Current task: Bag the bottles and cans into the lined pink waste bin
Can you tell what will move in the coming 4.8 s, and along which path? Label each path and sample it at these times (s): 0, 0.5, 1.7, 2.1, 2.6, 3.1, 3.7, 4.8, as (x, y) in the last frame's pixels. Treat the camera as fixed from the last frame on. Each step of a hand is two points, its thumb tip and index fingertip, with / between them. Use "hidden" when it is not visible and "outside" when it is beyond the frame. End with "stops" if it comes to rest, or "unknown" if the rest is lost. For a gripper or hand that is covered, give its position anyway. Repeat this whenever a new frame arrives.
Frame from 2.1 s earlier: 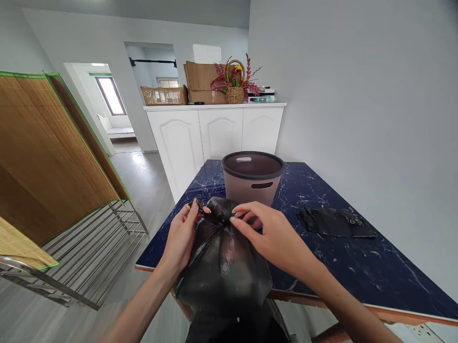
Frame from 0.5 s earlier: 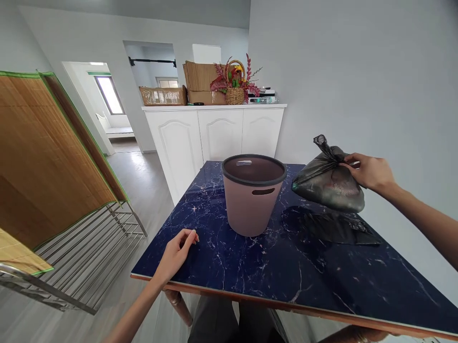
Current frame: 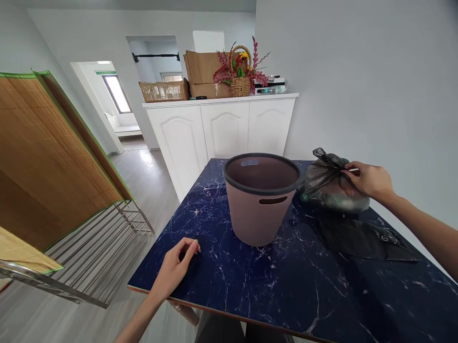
black trash bag with bottles and cans: (333, 187) (334, 190) (355, 210) stops
black bin liner: (366, 239) (366, 239) (360, 278) hidden hidden hidden outside hidden
left hand: (199, 241)/(199, 252) (199, 244)/(198, 253) (196, 248)/(197, 253) (197, 248)/(197, 254) (232, 300)/(231, 306) (221, 296)/(213, 300) (139, 243)/(137, 251) (150, 278)/(156, 287)
right hand: (342, 171)/(344, 169) (349, 176)/(348, 173) (336, 278)/(330, 268) (326, 309)/(302, 286) (288, 281)/(274, 263) (274, 333)/(271, 299) (307, 301)/(284, 283) (285, 304)/(309, 341)

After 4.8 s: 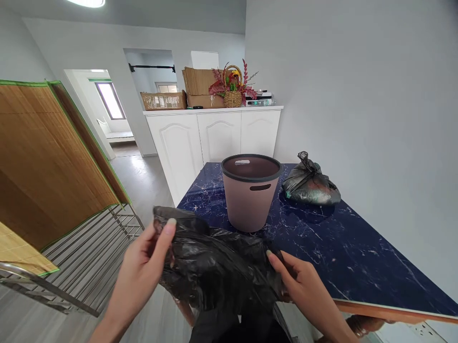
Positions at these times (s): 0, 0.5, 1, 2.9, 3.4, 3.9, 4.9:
black bin liner: (218, 267) (189, 277) (210, 253) (284, 189) (268, 200) (256, 177) (248, 173)
left hand: (178, 225)/(176, 242) (165, 231)/(180, 231) (204, 287)/(200, 273) (219, 190)/(195, 144) (234, 193)/(216, 164) (237, 178)/(217, 163) (218, 155)/(222, 165)
right hand: (268, 255)/(286, 282) (199, 295)/(204, 281) (213, 232)/(231, 243) unknown

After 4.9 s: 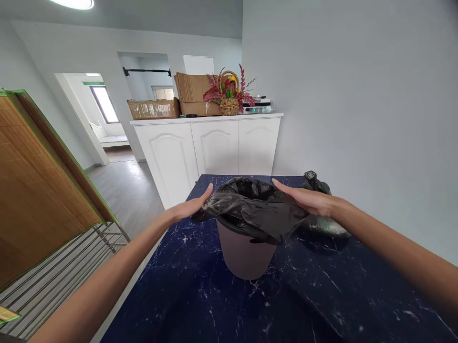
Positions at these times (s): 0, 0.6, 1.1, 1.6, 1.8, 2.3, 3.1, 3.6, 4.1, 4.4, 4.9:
black bin liner: (250, 208) (252, 216) (244, 232) (244, 236) (243, 235) (250, 237) (330, 250) (418, 260) (408, 255) stops
pink waste bin: (248, 244) (248, 244) (248, 244) (248, 244) (248, 244) (251, 243) (337, 262) (414, 290) (392, 288) stops
left hand: (213, 187)/(218, 193) (201, 243)/(197, 253) (194, 202)/(200, 201) unknown
right hand: (274, 180)/(269, 189) (310, 251)/(311, 252) (305, 211)/(294, 204) (265, 190)/(264, 180) (269, 188)/(265, 177) (258, 189)/(257, 190) (389, 224)/(364, 211) outside unknown

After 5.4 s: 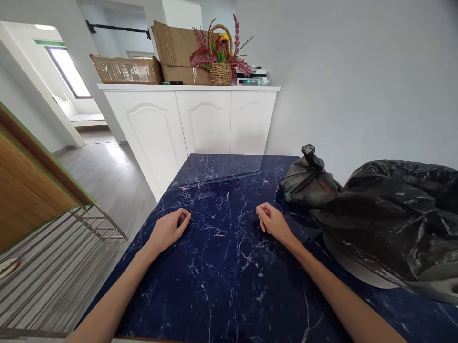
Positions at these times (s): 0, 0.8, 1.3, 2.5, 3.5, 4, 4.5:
black trash bag with bottles and cans: (308, 183) (308, 183) (308, 183) (311, 182) (242, 198) (217, 214) (212, 211)
left hand: (191, 216)/(189, 220) (191, 216)/(189, 220) (191, 217)/(189, 220) (190, 218)/(189, 221) (191, 216)/(191, 217) (201, 222)/(201, 215) (182, 213)/(183, 211)
right hand: (255, 206)/(258, 215) (255, 207)/(258, 216) (255, 207)/(258, 216) (279, 187)/(282, 184) (231, 227)/(233, 230) (231, 203)/(220, 199) (240, 197)/(242, 201)

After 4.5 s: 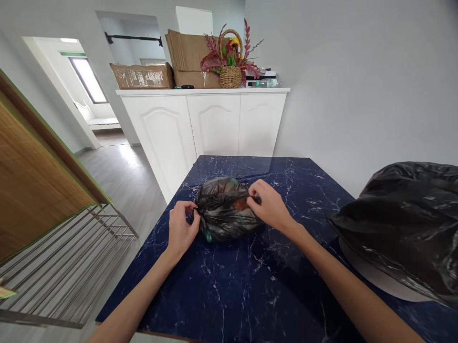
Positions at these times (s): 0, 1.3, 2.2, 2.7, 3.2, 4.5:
black trash bag with bottles and cans: (225, 210) (236, 226) (237, 234) (230, 238) (223, 231) (232, 221)
left hand: (195, 211)/(196, 209) (204, 246)/(199, 250) (206, 263)/(221, 259) (227, 294)/(221, 296) (197, 249)/(193, 230) (218, 224)/(218, 195)
right hand: (252, 197)/(254, 201) (239, 249)/(248, 249) (247, 271)/(242, 265) (250, 255)/(241, 248) (253, 249)/(229, 235) (253, 235)/(248, 217)

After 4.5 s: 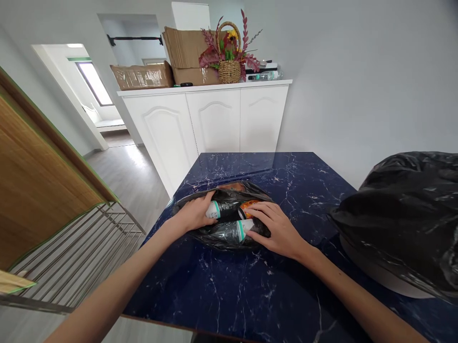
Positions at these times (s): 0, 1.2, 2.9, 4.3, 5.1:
black trash bag with bottles and cans: (225, 217) (224, 231) (224, 237) (236, 232) (228, 237)
clear bottle with teal cap: (220, 209) (169, 188) (166, 192) stops
clear bottle with teal cap: (235, 232) (235, 232) (84, 208) (151, 207) (151, 207)
orange soda can: (249, 208) (249, 208) hidden (217, 291) (136, 240)
left hand: (215, 220)/(216, 192) (182, 197)/(172, 187) (74, 208)/(84, 190) outside/(207, 251) (152, 246)/(135, 241)
right hand: (249, 230)/(244, 213) (275, 231)/(268, 218) (248, 236)/(235, 225) outside/(207, 265) (239, 216)/(224, 203)

